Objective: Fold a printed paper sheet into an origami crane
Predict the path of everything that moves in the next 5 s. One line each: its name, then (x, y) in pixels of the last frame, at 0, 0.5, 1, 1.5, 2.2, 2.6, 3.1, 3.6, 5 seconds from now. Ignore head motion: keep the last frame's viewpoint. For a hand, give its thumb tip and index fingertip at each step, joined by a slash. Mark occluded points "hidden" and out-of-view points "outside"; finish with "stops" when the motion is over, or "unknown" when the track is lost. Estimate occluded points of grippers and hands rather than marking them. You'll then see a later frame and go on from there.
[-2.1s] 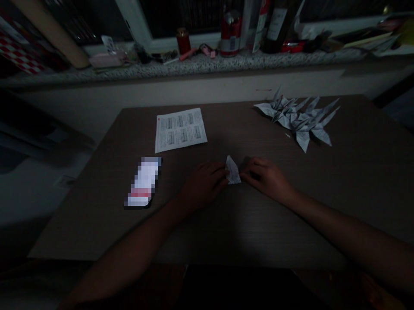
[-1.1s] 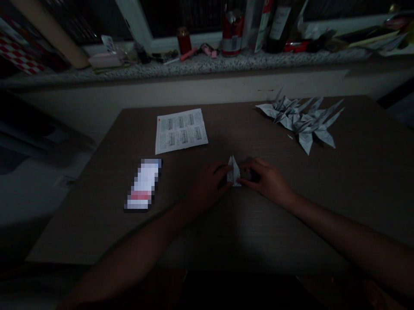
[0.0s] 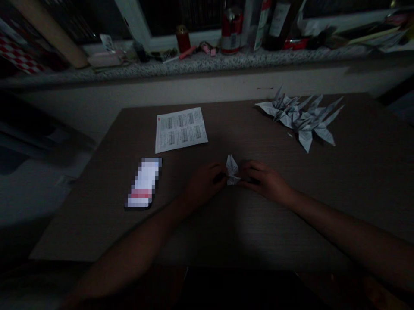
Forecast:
left hand: (226, 179)/(230, 175) (228, 186)/(230, 177) (224, 187)/(231, 183) (232, 193)/(232, 185) (227, 187)/(231, 177) (226, 184)/(230, 179) (227, 186)/(230, 178) (222, 195)/(236, 185) (225, 194)/(234, 182)
right hand: (240, 183)/(234, 178) (243, 186)/(232, 182) (245, 186)/(232, 182) (245, 187)/(234, 181) (241, 186)/(232, 181) (243, 185)/(231, 179) (241, 185)/(229, 179) (241, 185)/(228, 179) (242, 195)/(227, 182)

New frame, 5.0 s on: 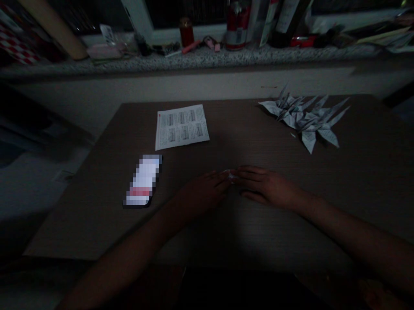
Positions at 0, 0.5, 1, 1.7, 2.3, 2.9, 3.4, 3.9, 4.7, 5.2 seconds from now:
left hand: (226, 194)/(235, 181) (225, 193)/(233, 179) (224, 190)/(233, 178) (223, 190)/(235, 180) (228, 190)/(234, 181) (229, 177)/(231, 174) (227, 178)/(232, 170) (228, 178)/(225, 175) (227, 176)/(228, 167) (228, 179)/(229, 169)
right hand: (243, 195)/(229, 181) (244, 192)/(230, 179) (244, 188)/(230, 176) (246, 186)/(237, 182) (246, 186)/(238, 181) (248, 177)/(240, 174) (241, 177)/(236, 172) (240, 179)/(237, 173) (236, 181)/(237, 167) (237, 180)/(238, 169)

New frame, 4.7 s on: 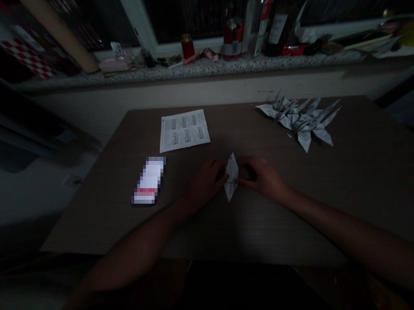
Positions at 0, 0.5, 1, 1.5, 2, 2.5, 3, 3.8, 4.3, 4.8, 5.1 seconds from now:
left hand: (228, 176)/(228, 167) (228, 178)/(229, 169) (228, 178)/(229, 172) (229, 178)/(230, 177) (228, 183)/(230, 180) (226, 184)/(231, 181) (231, 192)/(232, 176) (224, 185)/(229, 179) (222, 182)/(225, 182) (222, 188)/(228, 183) (227, 189)/(232, 180)
right hand: (236, 180)/(237, 166) (237, 179)/(237, 169) (239, 178)/(239, 174) (240, 179)/(235, 178) (242, 183)/(234, 180) (243, 185)/(232, 180) (244, 185)/(233, 180) (243, 184)/(234, 180) (243, 185)/(233, 182) (243, 184)/(231, 181) (243, 182)/(233, 173)

